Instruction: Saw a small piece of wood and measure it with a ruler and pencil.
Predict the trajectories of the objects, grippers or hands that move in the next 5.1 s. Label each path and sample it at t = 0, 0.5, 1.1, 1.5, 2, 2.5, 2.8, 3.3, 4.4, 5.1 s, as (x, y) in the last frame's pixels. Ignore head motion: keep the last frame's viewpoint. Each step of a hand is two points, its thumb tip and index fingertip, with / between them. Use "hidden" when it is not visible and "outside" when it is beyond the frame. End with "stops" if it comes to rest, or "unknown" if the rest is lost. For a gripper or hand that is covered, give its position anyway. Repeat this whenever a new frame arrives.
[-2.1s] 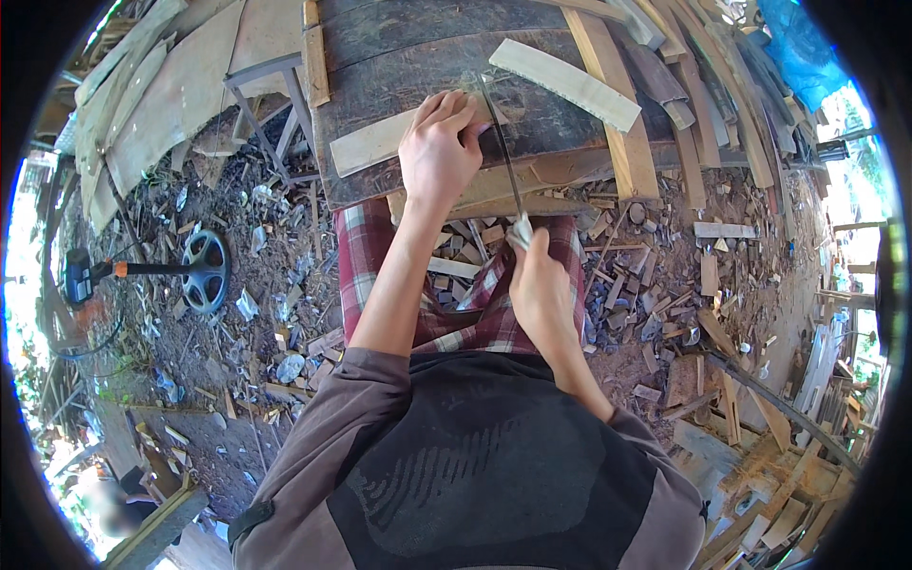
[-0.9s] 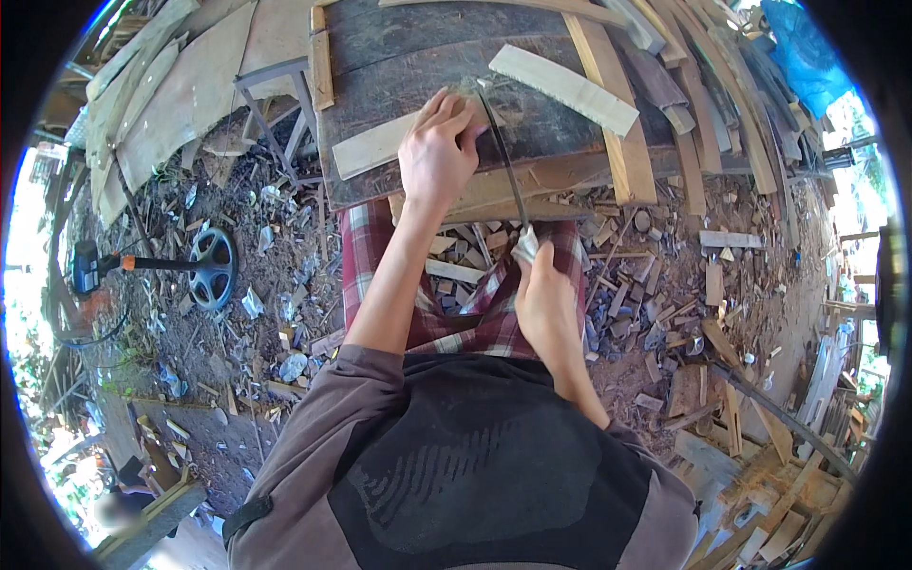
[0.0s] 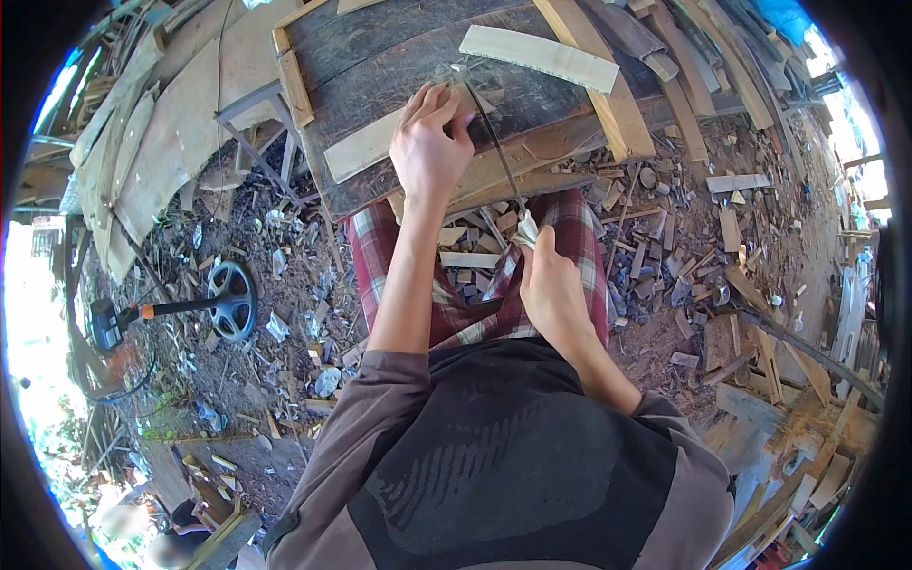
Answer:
saw blade with cloth-wrapped handle: (503, 160) (507, 146) (483, 109) (503, 147) (482, 113) (501, 143) (505, 142) (481, 109) (507, 148) (508, 63)
right hand: (529, 251)/(539, 240) (548, 225)/(556, 221) (515, 174)/(518, 164) (547, 235)/(554, 226) (522, 178)/(530, 173) (542, 221)/(550, 215) (544, 220)/(553, 214) (522, 183)/(527, 172) (547, 230)/(557, 222) (540, 166)/(554, 172)

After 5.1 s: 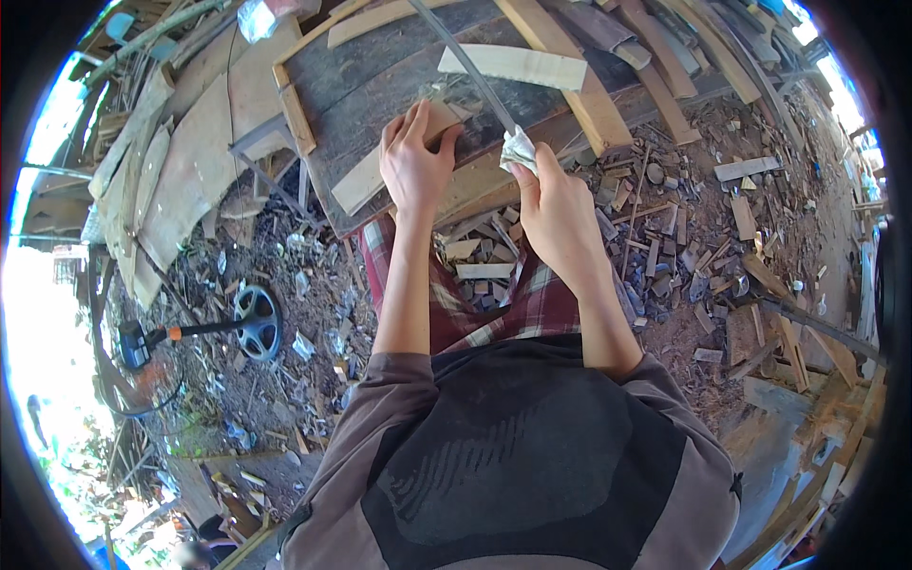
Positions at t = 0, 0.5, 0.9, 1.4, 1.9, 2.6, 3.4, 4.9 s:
saw blade with cloth-wrapped handle: (476, 78) (524, 93) (486, 134) (470, 139) (461, 140) (459, 148) (470, 151) (469, 147)
short pale wooden plank: (390, 161) (376, 137) (378, 146) (373, 155) (374, 161) (372, 166) (373, 162) (379, 163)
left hand: (452, 128)/(427, 106) (409, 101)/(406, 98) (407, 109)/(403, 95) (425, 138)/(417, 114) (426, 136)/(420, 117) (421, 139)/(420, 117) (421, 139)/(421, 122) (431, 135)/(427, 117)
right hand: (518, 170)/(534, 174) (553, 179)/(566, 186) (514, 195)/(529, 193) (500, 209)/(505, 171) (503, 209)/(497, 159) (508, 218)/(487, 163) (523, 232)/(503, 173) (524, 225)/(502, 166)

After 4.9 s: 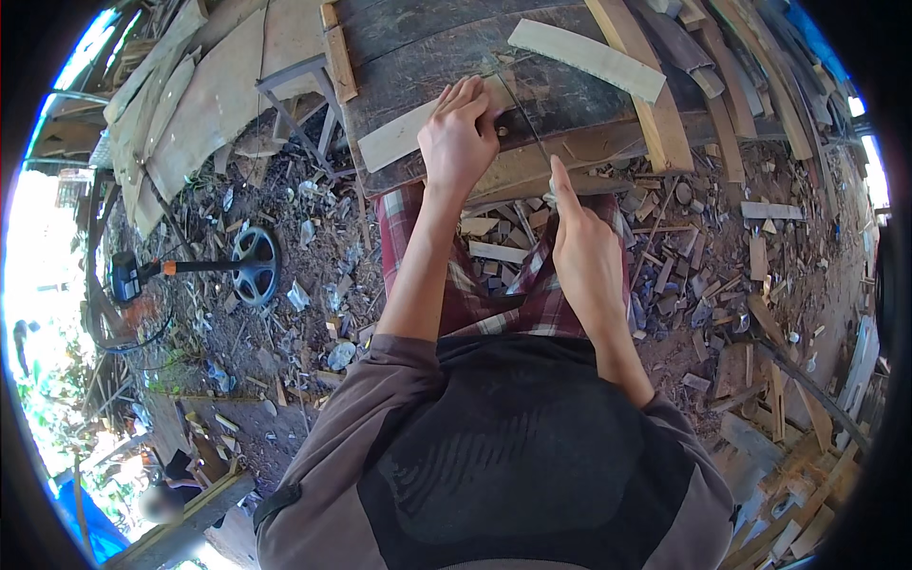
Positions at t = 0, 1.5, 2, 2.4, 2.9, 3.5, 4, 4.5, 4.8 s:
saw blade with cloth-wrapped handle: (530, 128) (497, 62) (562, 96) (543, 104) (547, 113) (538, 130) (539, 135) (545, 134) (562, 128)
short pale wooden plank: (428, 124) (440, 127) (436, 127) (410, 101) (404, 48) (576, 36) (586, 55) (579, 33) outside
short pale wooden plank: (589, 56) (589, 56) (589, 56) (589, 56) (589, 56) (589, 56) (616, 69) (624, 43) outside
left hand: (490, 106)/(489, 87) (495, 109)/(494, 88) (513, 111)/(483, 70) (474, 93)/(435, 42) (445, 83)/(360, 12) (628, 86)/(656, 55) (624, 95)/(663, 67) (638, 25)/outside outside
right hand: (569, 222)/(560, 157) (549, 147)/(532, 92) (577, 191)/(592, 146) (565, 202)/(576, 165) (563, 199)/(573, 170) (549, 200)/(559, 178) (551, 207)/(562, 196) (563, 218)/(574, 216) (577, 219)/(581, 217)

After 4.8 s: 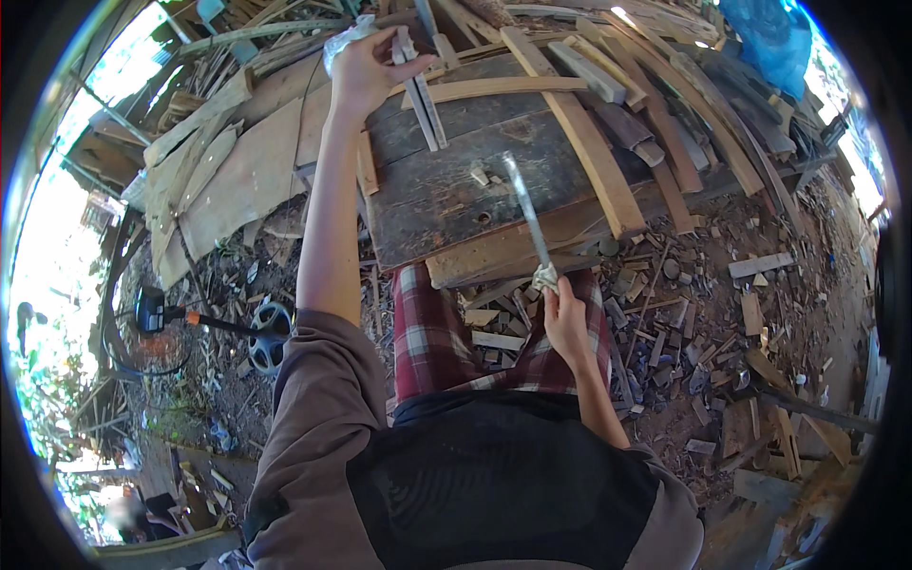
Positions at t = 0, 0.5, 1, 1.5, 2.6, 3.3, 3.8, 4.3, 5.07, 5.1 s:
short pale wooden plank: (416, 97) (394, 145) (397, 148) (396, 150) (399, 153) (401, 154) (391, 160) (351, 192) (387, 224) (395, 226)
short pale wooden plank: (428, 94) (405, 141) (407, 146) (404, 148) (409, 151) (409, 151) (398, 157) (348, 182) (381, 223) (389, 224)
left hand: (430, 68)/(408, 38) (407, 123)/(390, 101) (412, 118)/(402, 98) (407, 118)/(402, 116) (423, 122)/(401, 118) (413, 119)/(400, 119) (389, 131)/(381, 122) (304, 169)/(306, 160) (357, 207)/(357, 188) (365, 210)/(365, 191)
right hand: (546, 290)/(551, 289) (543, 287)/(550, 288) (541, 288)/(548, 288) (544, 293)/(549, 291) (541, 294)/(547, 292) (541, 296)/(545, 289) (541, 291)/(544, 282) (543, 294)/(549, 292) (535, 293)/(536, 284) (530, 294)/(530, 283)

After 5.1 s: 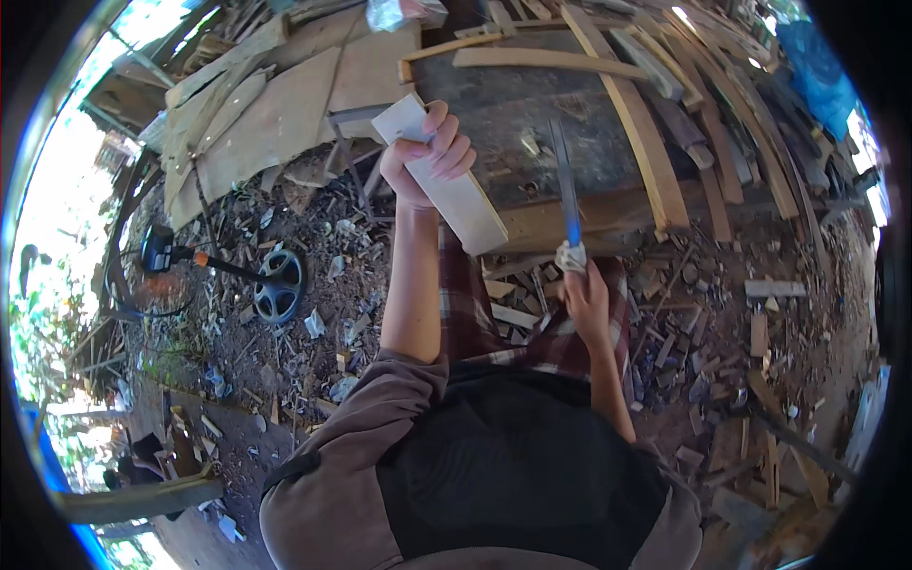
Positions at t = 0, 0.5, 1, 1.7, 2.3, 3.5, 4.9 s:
saw blade with cloth-wrapped handle: (566, 191) (594, 169) (644, 161) (686, 202) (717, 209) (716, 177) (653, 147)
short pale wooden plank: (449, 178) (499, 202) (525, 187) (433, 100) (440, 93) stops
short pale wooden plank: (442, 175) (503, 196) (523, 179) (428, 94) (453, 84) stops
left hand: (419, 156)/(421, 137) (466, 167)/(469, 150) (511, 157)/(512, 166) (439, 102)/(433, 101) (446, 99)/(422, 93) (504, 308)/(501, 310) (535, 302)/(534, 297)
right hand: (566, 273)/(566, 261) (556, 253)/(562, 246) (584, 219)/(603, 213) (652, 253)/(649, 246) (670, 271)/(668, 262) (681, 246)/(685, 237) (648, 174)/(634, 192)

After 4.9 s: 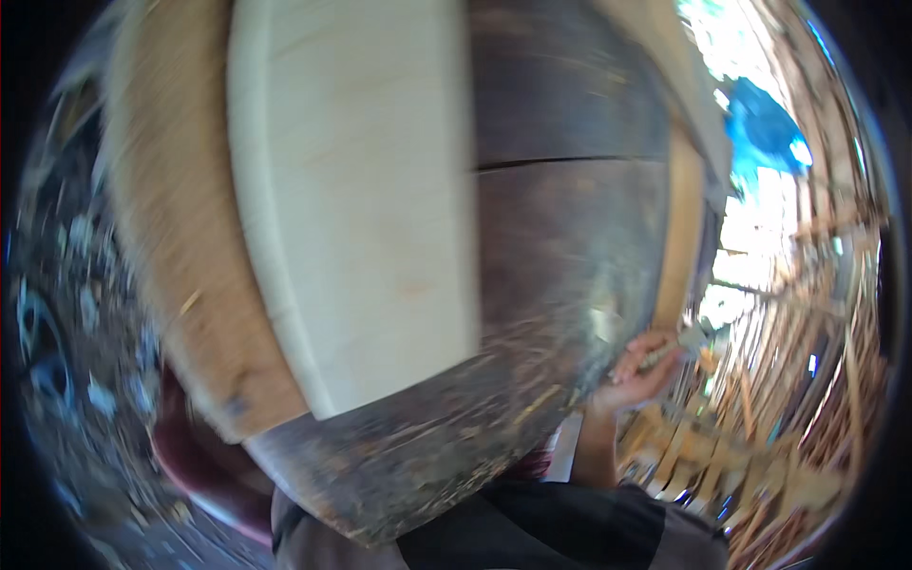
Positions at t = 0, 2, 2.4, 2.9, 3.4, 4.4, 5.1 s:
saw blade with cloth-wrapped handle: (708, 328) (641, 341) (616, 332) (692, 324) (689, 262) (724, 199) (712, 217)
short pale wooden plank: (363, 185) (363, 185) (363, 185) (363, 185) outside (648, 307) (610, 321)
thin brown wooden board: hidden hidden hidden (569, 356) (597, 335) (628, 256) (644, 244)
right hand: (690, 363)/(652, 350) (588, 415)/(587, 397) (557, 423)/(552, 413) (600, 418)/(608, 401) (593, 376)/(573, 351) (584, 324)/(586, 297) (588, 320)/(603, 281)

